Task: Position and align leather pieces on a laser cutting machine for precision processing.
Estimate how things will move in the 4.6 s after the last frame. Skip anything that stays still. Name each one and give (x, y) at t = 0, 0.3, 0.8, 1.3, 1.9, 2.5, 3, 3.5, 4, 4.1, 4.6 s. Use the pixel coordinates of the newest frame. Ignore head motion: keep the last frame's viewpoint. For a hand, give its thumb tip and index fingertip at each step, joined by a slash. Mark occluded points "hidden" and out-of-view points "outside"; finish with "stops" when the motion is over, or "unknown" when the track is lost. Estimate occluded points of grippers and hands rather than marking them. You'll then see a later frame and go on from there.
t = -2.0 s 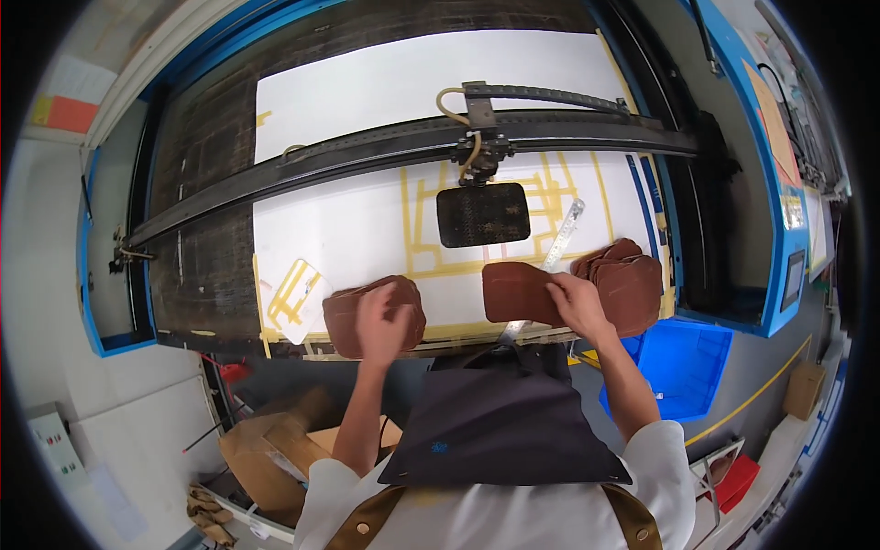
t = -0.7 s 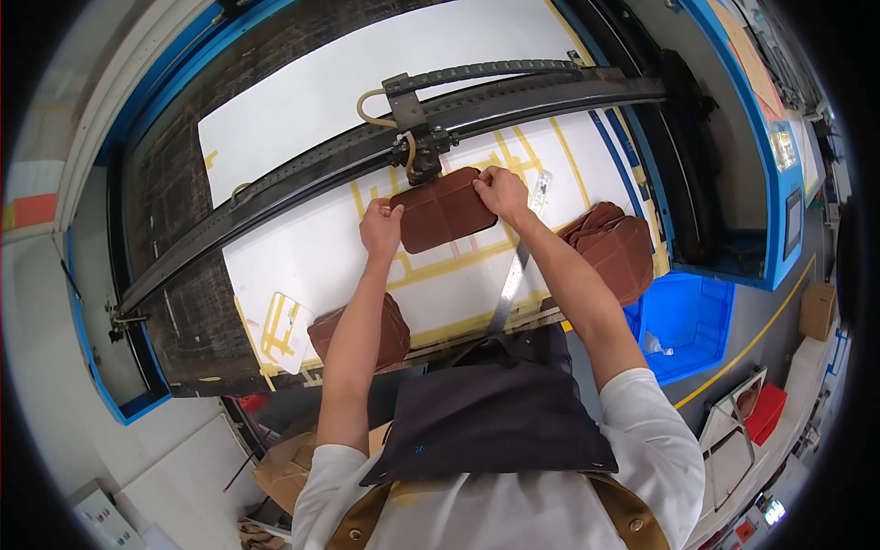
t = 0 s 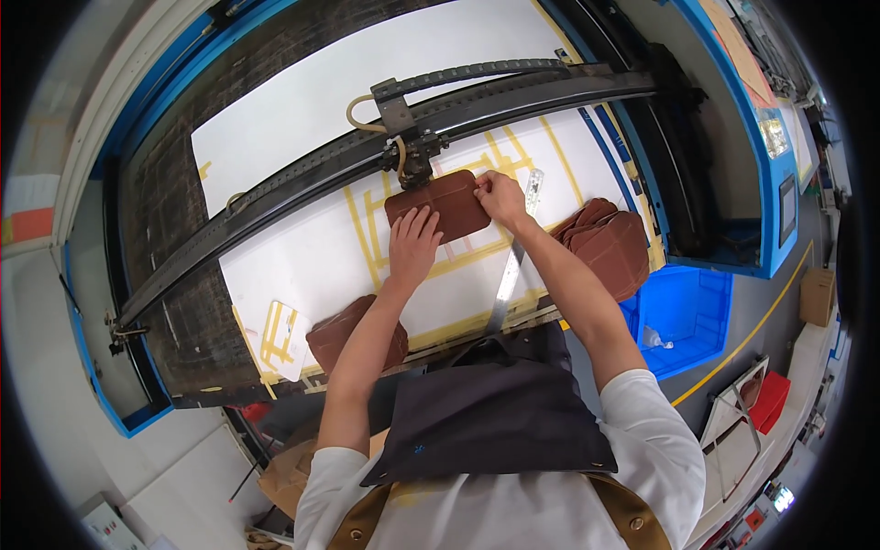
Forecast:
steel ruler: (516, 256) (514, 254) (514, 252) (462, 239) (455, 244) stops
left hand: (437, 234)/(434, 215) (439, 231)/(430, 209) (446, 228)/(431, 195) (434, 238)/(430, 220) (464, 283)/(468, 271) (463, 288)/(466, 275) (443, 237)/(457, 214) (431, 233)/(459, 216) stops
right hand: (479, 193)/(482, 186) (510, 243)/(522, 225) (514, 256)/(532, 230) (465, 240)/(466, 217) (456, 242)/(456, 211) (459, 233)/(455, 208) (456, 237)/(459, 229) (496, 202)/(489, 195) (476, 208)/(484, 198) stops

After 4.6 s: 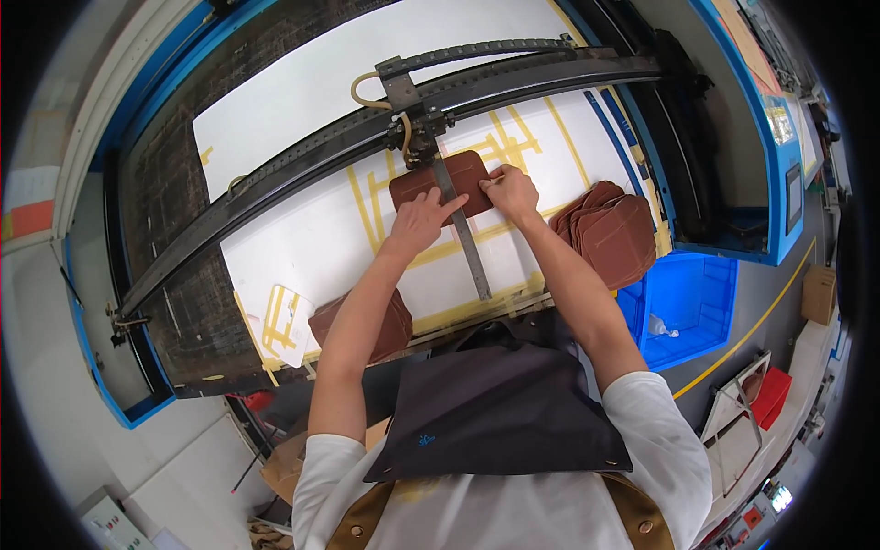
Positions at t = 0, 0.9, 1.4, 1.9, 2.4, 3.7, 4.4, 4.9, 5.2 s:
steel ruler: (462, 227) (461, 227) (461, 226) (462, 225) (461, 225) (461, 224) (521, 223) (533, 224) (533, 224)
left hand: (431, 214)/(466, 198) (437, 212)/(460, 198) (439, 212)/(463, 197) (437, 211)/(464, 196) (436, 210)/(463, 196) (437, 211)/(465, 196) (476, 275)/(487, 258) (496, 295)/(497, 277) (491, 291)/(495, 275)
right hand: (487, 187)/(496, 179) (484, 187)/(494, 180) (486, 190)/(498, 180) (483, 190)/(495, 191) (486, 189)/(496, 190) (470, 252)/(482, 253) (514, 265)/(519, 274) (798, 245)/(798, 242) (795, 218)/(793, 214)

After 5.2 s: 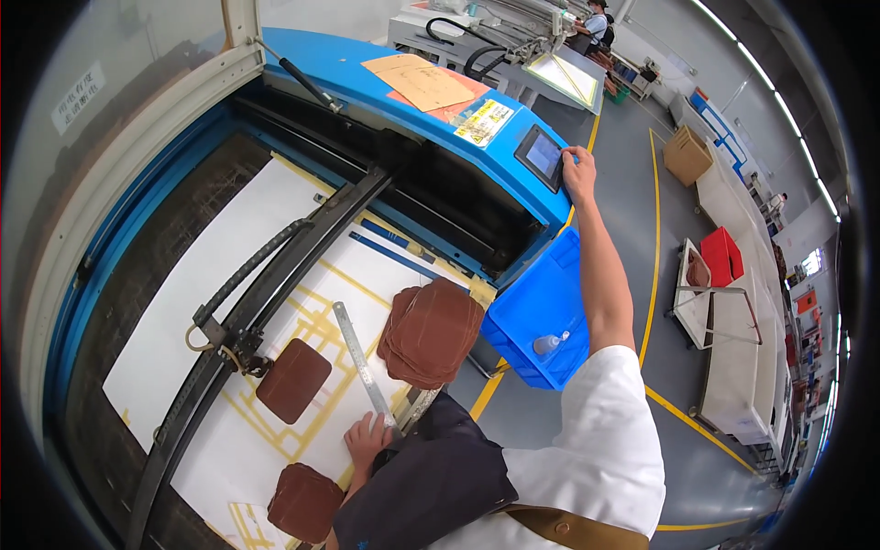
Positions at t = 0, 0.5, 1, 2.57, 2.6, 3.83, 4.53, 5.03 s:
brown leather piece: (439, 330) (439, 330) (438, 327) (403, 380) stops
left hand: (388, 429)/(379, 416) (391, 423)/(383, 411) (388, 427)/(381, 415) (394, 406)/(388, 400) (391, 405)/(387, 400) (368, 418)/(371, 427) stops
right hand: (563, 152)/(561, 151) (544, 178)/(538, 170) (464, 300)/(470, 295) (419, 363)/(415, 360) (417, 360)/(415, 359) (415, 352)/(428, 347) stops

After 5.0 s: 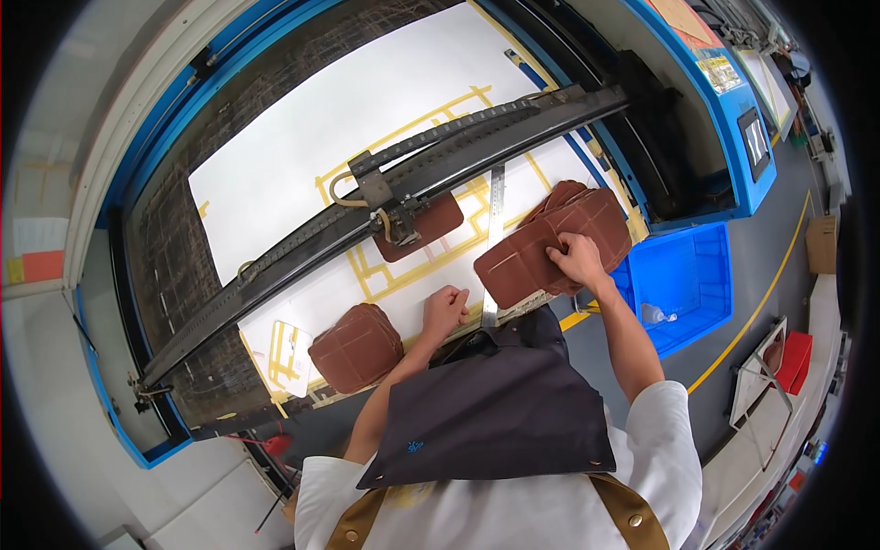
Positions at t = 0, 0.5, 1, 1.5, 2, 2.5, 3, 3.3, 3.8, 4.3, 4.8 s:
brown leather piece: (419, 227) (419, 227) (419, 227) (419, 227) (419, 227) (419, 217) (417, 215) (387, 325) (354, 349) stops
brown leather piece: (523, 265) (522, 265) (523, 265) (523, 264) (525, 264) (526, 263) (531, 262) (530, 263) (518, 264) (440, 242) (419, 226)
left hand: (467, 292)/(465, 302) (467, 291)/(464, 302) (462, 290)/(462, 298) (379, 261)/(377, 262) (375, 249)/(371, 245) (383, 227)/(364, 218) (422, 245)/(418, 245) (356, 334)/(351, 327) (345, 357)/(325, 352) (409, 264)/(409, 258) (387, 246)/(376, 237)
right hand: (550, 250)/(559, 251) (550, 250)/(558, 250) (551, 251)/(562, 251) (551, 250)/(565, 252) (554, 248)/(565, 249) (556, 247)/(563, 247) (559, 245)/(568, 246) (560, 246)/(572, 248) (541, 256)/(548, 251) (479, 217)/(489, 217) (453, 208)/(457, 201)

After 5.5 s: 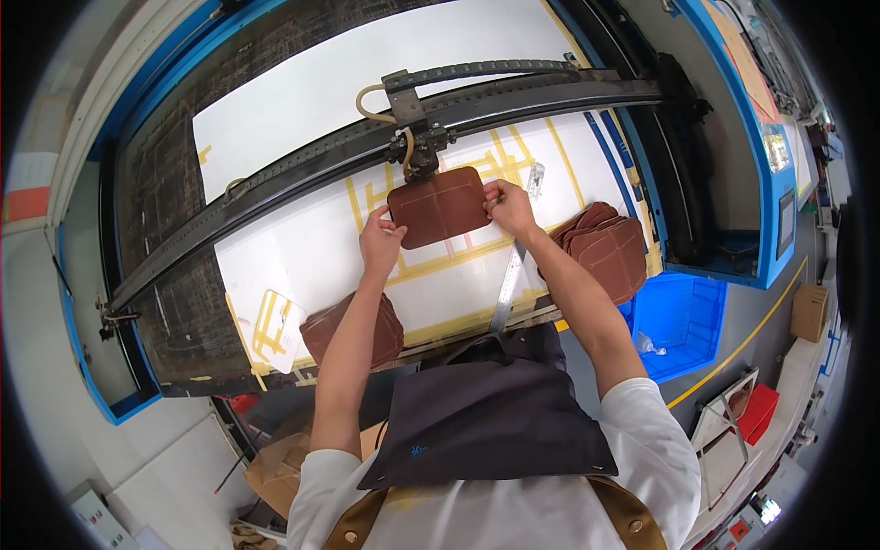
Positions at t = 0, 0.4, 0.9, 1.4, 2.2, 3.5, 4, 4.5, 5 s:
steel ruler: (517, 253) (517, 253) (517, 253) (520, 248) (469, 233) (458, 242) (458, 242) (455, 241) (515, 237)
left hand: (404, 230)/(387, 208) (427, 225)/(423, 205) (445, 221)/(435, 191) (453, 226)/(433, 187) (444, 242)/(443, 223) (442, 257)/(449, 241) (449, 279)/(455, 261) (449, 280)/(456, 263) (474, 297)/(480, 280)
right hand: (486, 205)/(484, 193) (483, 200)/(487, 191) (478, 191)/(479, 171) (506, 269)/(524, 244) (471, 249)/(476, 228) (457, 258)/(460, 219) (468, 270)/(476, 242) (465, 262)/(473, 252) (511, 266)/(517, 259)

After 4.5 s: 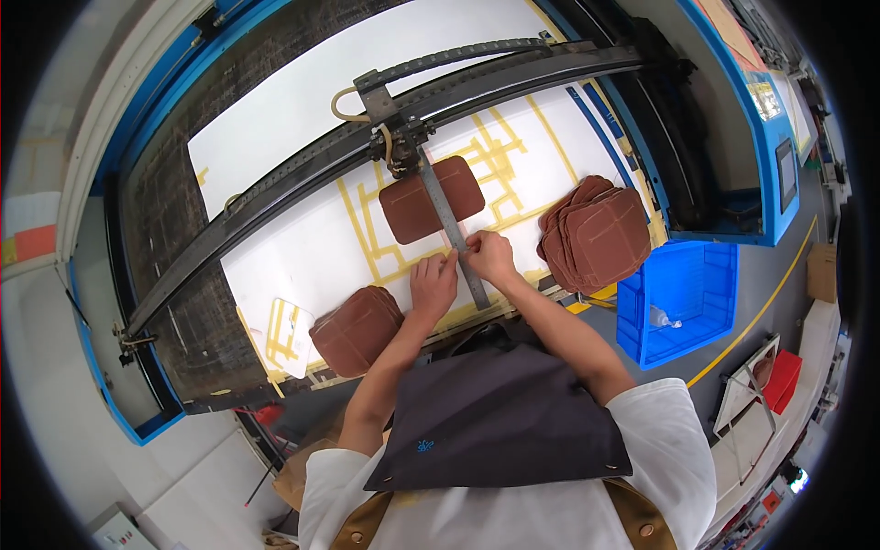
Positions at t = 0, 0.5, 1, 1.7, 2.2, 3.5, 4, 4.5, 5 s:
brown leather piece: (609, 236) (609, 236) (609, 236) (609, 236) (605, 234) (580, 296) (499, 276) (467, 271) (468, 268)
steel ruler: (452, 231) (512, 220) (517, 213) stops
left hand: (451, 271)/(456, 252) (478, 285)/(482, 267) (487, 303)/(487, 278) (479, 292)/(477, 265) (488, 297)/(490, 272) (526, 297)/(507, 247) (471, 283)/(469, 276) (438, 270)/(439, 273) (442, 269)/(441, 265)
right hand: (466, 251)/(473, 241) (513, 250)/(518, 243) (805, 211)/(803, 204) (796, 212)/(798, 208) (647, 246)/(650, 238) (616, 301)/(614, 293) (535, 274)/(538, 252) (499, 254)/(507, 246) (501, 255)/(508, 258)

